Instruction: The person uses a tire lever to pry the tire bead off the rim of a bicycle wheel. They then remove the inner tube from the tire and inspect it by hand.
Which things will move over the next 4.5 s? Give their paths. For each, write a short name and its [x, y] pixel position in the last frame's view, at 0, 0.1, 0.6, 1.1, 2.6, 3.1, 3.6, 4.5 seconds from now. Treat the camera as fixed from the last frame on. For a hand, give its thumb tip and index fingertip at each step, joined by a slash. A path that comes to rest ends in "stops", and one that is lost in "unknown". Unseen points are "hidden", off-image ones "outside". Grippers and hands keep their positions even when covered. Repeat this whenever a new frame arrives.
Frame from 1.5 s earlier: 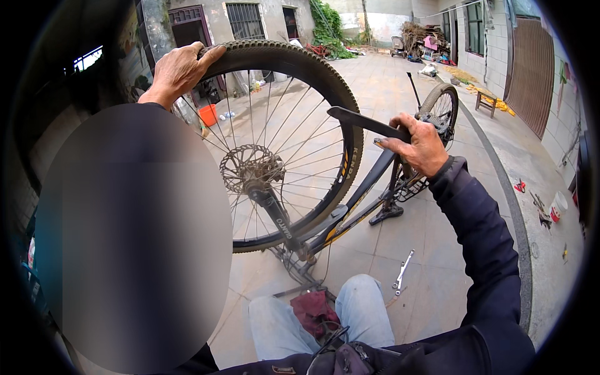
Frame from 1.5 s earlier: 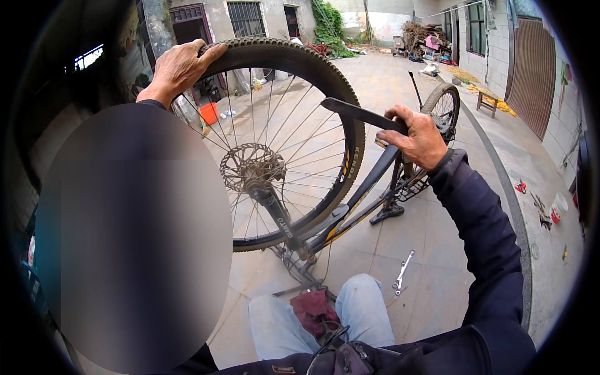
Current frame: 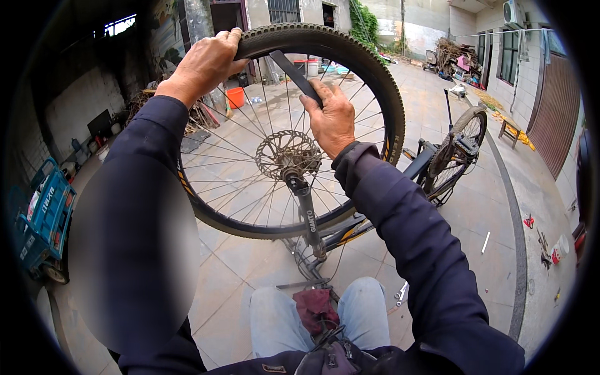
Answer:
flat dark metal tire lever: [300, 81] [297, 81] [289, 79] [287, 79] [332, 134] [380, 28] [325, 1] [341, 5]
left hand: [242, 59]/[236, 28] [242, 58]/[236, 28] [242, 59]/[235, 29] [244, 58]/[238, 28] [294, 60]/[290, 15] [283, 54]/[279, 21] [270, 53]/[263, 25] [287, 38]/[258, 29]
right hand: [304, 100]/[310, 83] [300, 100]/[306, 84] [291, 98]/[299, 84] [283, 95]/[293, 84] [293, 164]/[317, 155] outside/[353, 36] outside outside

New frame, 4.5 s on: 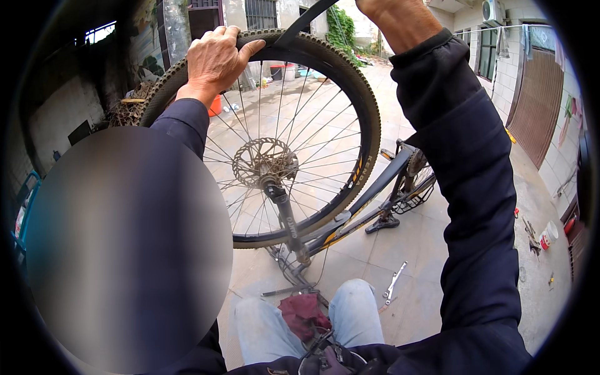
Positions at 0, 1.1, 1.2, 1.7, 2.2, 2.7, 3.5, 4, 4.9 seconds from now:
flat dark metal tire lever: [314, 11] outside [340, 4] [349, 200] [323, 280] [271, 247] [210, 149] [224, 41] [171, 67]
left hand: [260, 46]/[232, 38] [203, 65]/[186, 69] [202, 67]/[185, 70] [162, 115]/[155, 117] [286, 227]/[293, 241] [252, 219]/[255, 228] [152, 116]/[152, 120] [159, 104]/[158, 116] [173, 83]/[171, 101]

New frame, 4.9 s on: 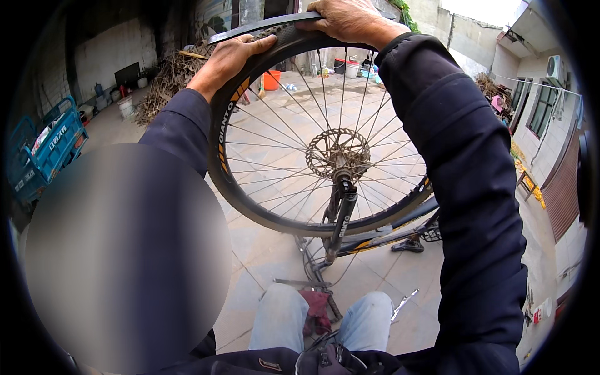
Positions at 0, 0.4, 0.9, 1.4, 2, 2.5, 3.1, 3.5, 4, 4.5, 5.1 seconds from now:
flat dark metal tire lever: [277, 21] [296, 11] [298, 4] [300, 9] [312, 6] [312, 4] outside [373, 3] [358, 8] [371, 11] [380, 10]
left hand: [273, 39]/[261, 56] [293, 29]/[280, 46] [306, 28]/[291, 44] [310, 26]/[291, 40] [327, 24]/[311, 36] [331, 22]/[314, 27] [349, 22]/[326, 34] [347, 22]/[328, 34] [356, 26]/[325, 15] [379, 41]/[362, 13] [380, 32]/[356, 18]
right hand: [306, 25]/[323, 21] [323, 20]/[338, 23] [325, 19]/[346, 25] [334, 18]/[343, 20] [339, 19]/[353, 22] [341, 24]/[355, 26] [371, 27]/[379, 36] [381, 17]/[378, 31] [376, 25]/[384, 27] [399, 36]/[401, 39] [392, 30]/[396, 44]

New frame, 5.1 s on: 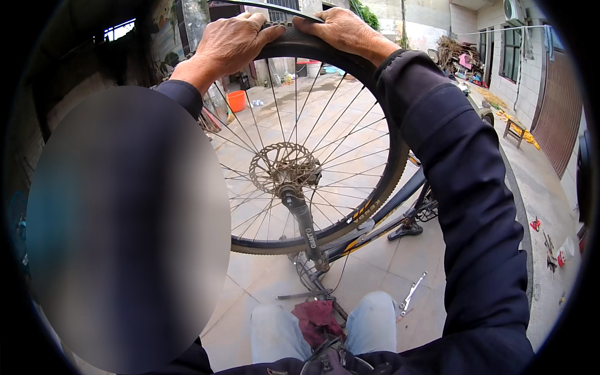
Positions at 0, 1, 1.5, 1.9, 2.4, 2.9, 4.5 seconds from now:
flat dark metal tire lever: [279, 8] [300, 11] [259, 27] [212, 32] [226, 29] [315, 15] [385, 269]
left hand: [281, 32]/[260, 27] [270, 25]/[246, 48] [234, 34]/[238, 40] [214, 46]/[211, 73] [221, 40]/[217, 50] [225, 69]/[204, 57] [189, 108]/[168, 73]
right hand: [293, 25]/[312, 36] [314, 31]/[332, 46] [284, 30]/[303, 31] [237, 36]/[265, 32] [244, 30]/[272, 29] [327, 34]/[332, 33] [380, 287]/[380, 289]

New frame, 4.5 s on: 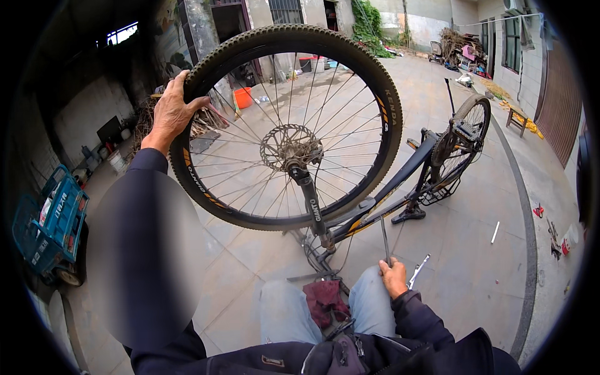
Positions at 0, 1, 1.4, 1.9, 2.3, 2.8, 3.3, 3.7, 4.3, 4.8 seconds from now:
flat dark metal tire lever: [386, 246] [402, 257] [398, 262] [405, 259] [401, 260] [400, 262] stops
left hand: [206, 98]/[187, 69] [190, 111]/[170, 101] [194, 109]/[175, 94] [288, 86]/[285, 80] [322, 73]/[311, 68] [315, 59]/[314, 61] [320, 57]/[316, 58] [323, 58]/[319, 59] [315, 59]/[310, 65] [295, 57]/[287, 62]
right hand: [382, 262]/[382, 265] [397, 278]/[401, 277] [395, 280]/[404, 273] [401, 280]/[406, 274] [398, 281]/[404, 274] [395, 282]/[403, 276] stops

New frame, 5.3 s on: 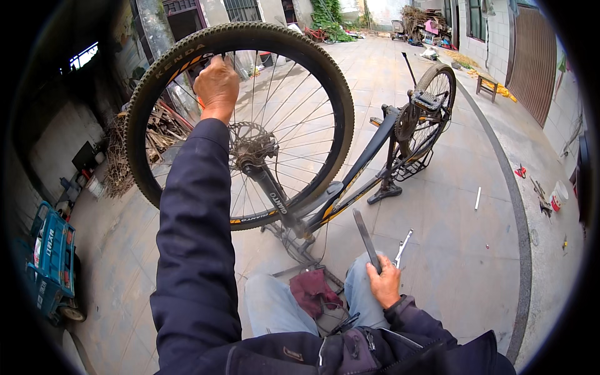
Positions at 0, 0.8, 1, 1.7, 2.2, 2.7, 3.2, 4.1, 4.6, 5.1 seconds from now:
flat dark metal tire lever: [368, 244] [377, 242] [374, 240] [394, 218] [379, 175] [468, 65] [493, 57] [341, 94] [507, 106] [450, 75]
left hand: [229, 56]/[223, 65] [129, 86]/[138, 89] [116, 110]/[132, 115] [124, 129]/[129, 127] [147, 131]/[128, 121] [154, 115]/[131, 99] [151, 130]/[126, 117] [160, 177]/[139, 173] [140, 100]/[121, 95] [131, 101]/[124, 95]
right hand: [370, 264]/[376, 256] [376, 263]/[382, 254] [374, 261]/[381, 253] [387, 227]/[383, 229] [386, 190]/[376, 197] [452, 67]/[431, 59] [487, 61]/[468, 65] [361, 104]/[354, 125] [489, 100]/[458, 104] [451, 91]/[433, 108]

